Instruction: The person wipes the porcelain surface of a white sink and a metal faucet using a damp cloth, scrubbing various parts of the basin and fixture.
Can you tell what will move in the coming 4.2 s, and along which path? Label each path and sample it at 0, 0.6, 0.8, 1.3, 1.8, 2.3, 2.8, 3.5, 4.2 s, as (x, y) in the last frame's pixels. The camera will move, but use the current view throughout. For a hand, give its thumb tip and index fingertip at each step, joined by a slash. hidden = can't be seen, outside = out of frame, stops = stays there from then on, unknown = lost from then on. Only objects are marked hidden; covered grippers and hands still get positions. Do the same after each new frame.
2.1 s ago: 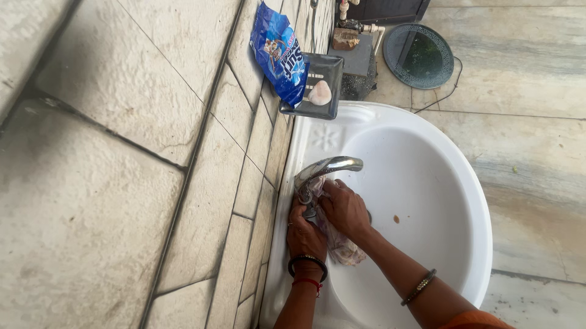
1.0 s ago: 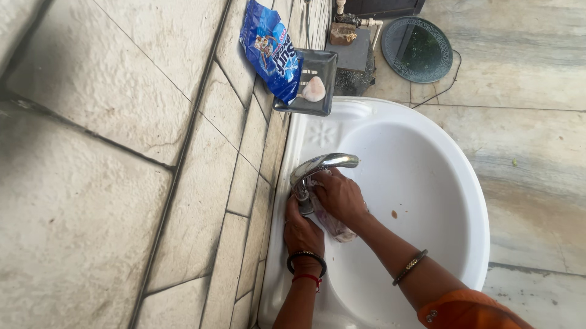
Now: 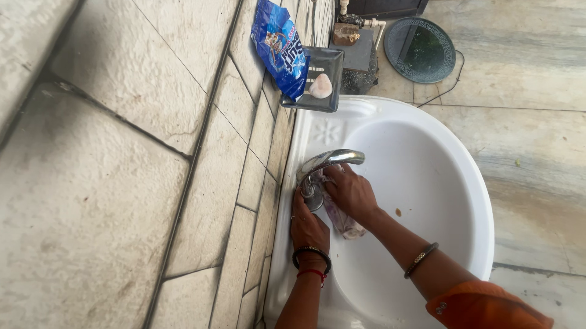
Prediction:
damp white and purple cloth: (342, 219) (339, 192) (379, 140) (369, 155) (395, 150) (363, 134) (388, 148) (418, 189) (383, 157)
left hand: (312, 211)/(297, 188) (313, 214)/(297, 191) (309, 217)/(294, 194) (306, 218)/(291, 198) (305, 215)/(291, 195) (305, 214)/(290, 198) (306, 212)/(290, 195) (309, 212)/(294, 193) (309, 206)/(297, 191)
right hand: (327, 182)/(328, 174) (323, 172)/(321, 162) (324, 121)/(329, 115) (317, 133)/(318, 132) (409, 109)/(413, 106) (318, 91)/(322, 94) (403, 92)/(408, 97) (443, 154)/(467, 154) (376, 101)/(378, 94)

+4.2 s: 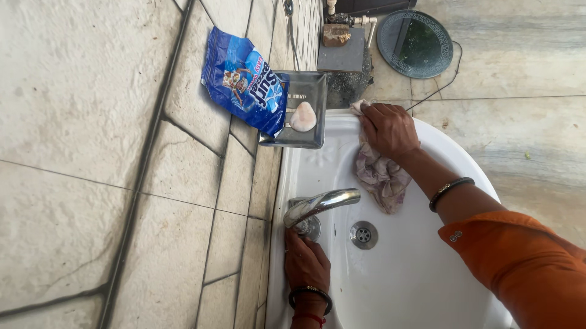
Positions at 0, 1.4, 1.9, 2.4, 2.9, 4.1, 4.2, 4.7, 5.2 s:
damp white and purple cloth: (380, 174) (349, 257) (394, 277) (361, 172) (364, 284) (355, 149) (355, 155) (344, 164) (347, 161)
right hand: (364, 115)/(365, 107) (362, 266)/(351, 242) (389, 270)/(395, 245) (366, 177)/(386, 160) (346, 273)/(350, 255) (299, 142)/(294, 135) (291, 145)/(293, 140) (292, 179)/(294, 176) (297, 190)/(292, 175)

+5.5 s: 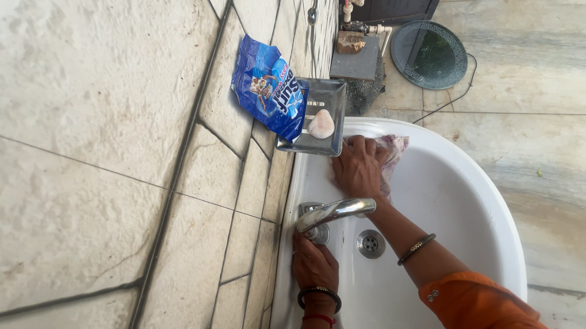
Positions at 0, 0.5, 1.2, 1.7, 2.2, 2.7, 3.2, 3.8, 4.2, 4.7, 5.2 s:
damp white and purple cloth: (389, 155) (377, 163) (357, 178) (362, 177) (354, 231) (350, 293) (356, 253) (354, 262) (354, 259) (363, 281) (379, 294)
left hand: (317, 244)/(298, 226) (313, 239)/(298, 222) (318, 242)/(300, 223) (320, 241)/(301, 221) (314, 240)/(296, 222) (352, 318)/(321, 284) (340, 309)/(319, 276) outside/(326, 322) outside/(321, 325) outside/(313, 326) outside/(305, 319)
right hand: (332, 159)/(335, 148) (326, 168)/(332, 158) (320, 207)/(316, 193) (322, 194)/(318, 183) (322, 196)/(323, 184) (330, 284)/(328, 268) (319, 253)/(320, 243) (309, 276)/(311, 266) (320, 289)/(321, 279) (328, 322)/(326, 308) outside/(335, 325)

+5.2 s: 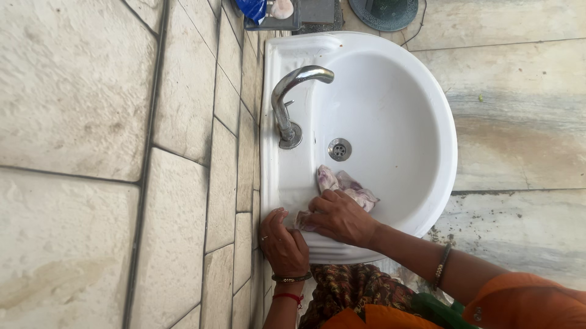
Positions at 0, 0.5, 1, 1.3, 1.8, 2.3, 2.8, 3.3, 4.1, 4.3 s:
damp white and purple cloth: (346, 189) (378, 178) (369, 154) (339, 149) (363, 156) (368, 99) (350, 73) (345, 155) (351, 129) (351, 129)
left hand: (286, 226)/(283, 209) (302, 208)/(295, 192) (305, 209)/(297, 195) (325, 203)/(317, 180) (326, 169)/(327, 153) (326, 154)/(327, 143) (330, 149)/(330, 141) (335, 144)/(334, 136) (336, 149)/(329, 137) (350, 161)/(345, 155)
right hand: (312, 231)/(311, 219) (342, 214)/(340, 207) (362, 209)/(361, 173) (327, 193)/(331, 169) (342, 201)/(342, 178) (354, 150)/(351, 140) (335, 137)/(338, 123) (331, 181)/(328, 165) (314, 121)/(310, 114) (295, 125)/(291, 121)

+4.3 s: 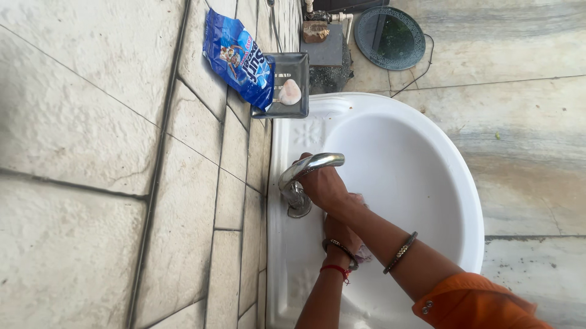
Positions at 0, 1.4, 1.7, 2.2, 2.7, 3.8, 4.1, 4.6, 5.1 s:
damp white and purple cloth: (363, 247) (363, 247) (363, 247) (363, 247) (362, 155) (372, 259) (362, 147) (362, 154) (383, 197)
left hand: (362, 209)/(356, 202) (326, 184)/(338, 181) (377, 207)/(393, 205) (360, 207)/(378, 204) (331, 227)/(339, 222) (327, 221)/(331, 217) (332, 219)/(334, 216) (324, 213)/(324, 209) (319, 209)/(320, 205)
right hand: (303, 177)/(299, 173) (383, 158)/(390, 164) (385, 197)/(395, 219) (380, 211)/(365, 213) (350, 188)/(354, 158) (381, 273)/(358, 259) (359, 172)/(361, 147) (373, 179)/(365, 161) (401, 214)/(381, 201)

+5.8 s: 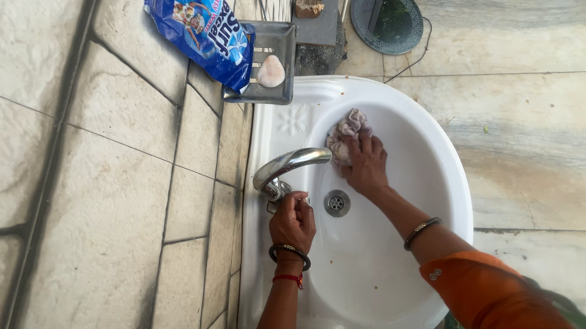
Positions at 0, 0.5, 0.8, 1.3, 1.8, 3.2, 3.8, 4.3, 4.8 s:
damp white and purple cloth: (348, 137) (357, 170) (349, 273) (341, 268) (381, 140) (378, 191) (371, 173) (344, 143) (340, 153)
left hand: (305, 203)/(306, 198) (307, 201)/(306, 195) (306, 200)/(306, 194) (309, 194)/(308, 189) (307, 193)/(307, 189) (310, 193)/(310, 189) (309, 191)/(309, 187) (310, 193)/(310, 188) (313, 196)/(314, 191)
right hand: (343, 168)/(347, 138) (367, 194)/(353, 171) (367, 288)/(337, 273) (327, 257)/(342, 234) (388, 175)/(379, 152) (383, 216)/(374, 194) (375, 201)/(367, 176) (357, 167)/(349, 144) (330, 179)/(334, 162)

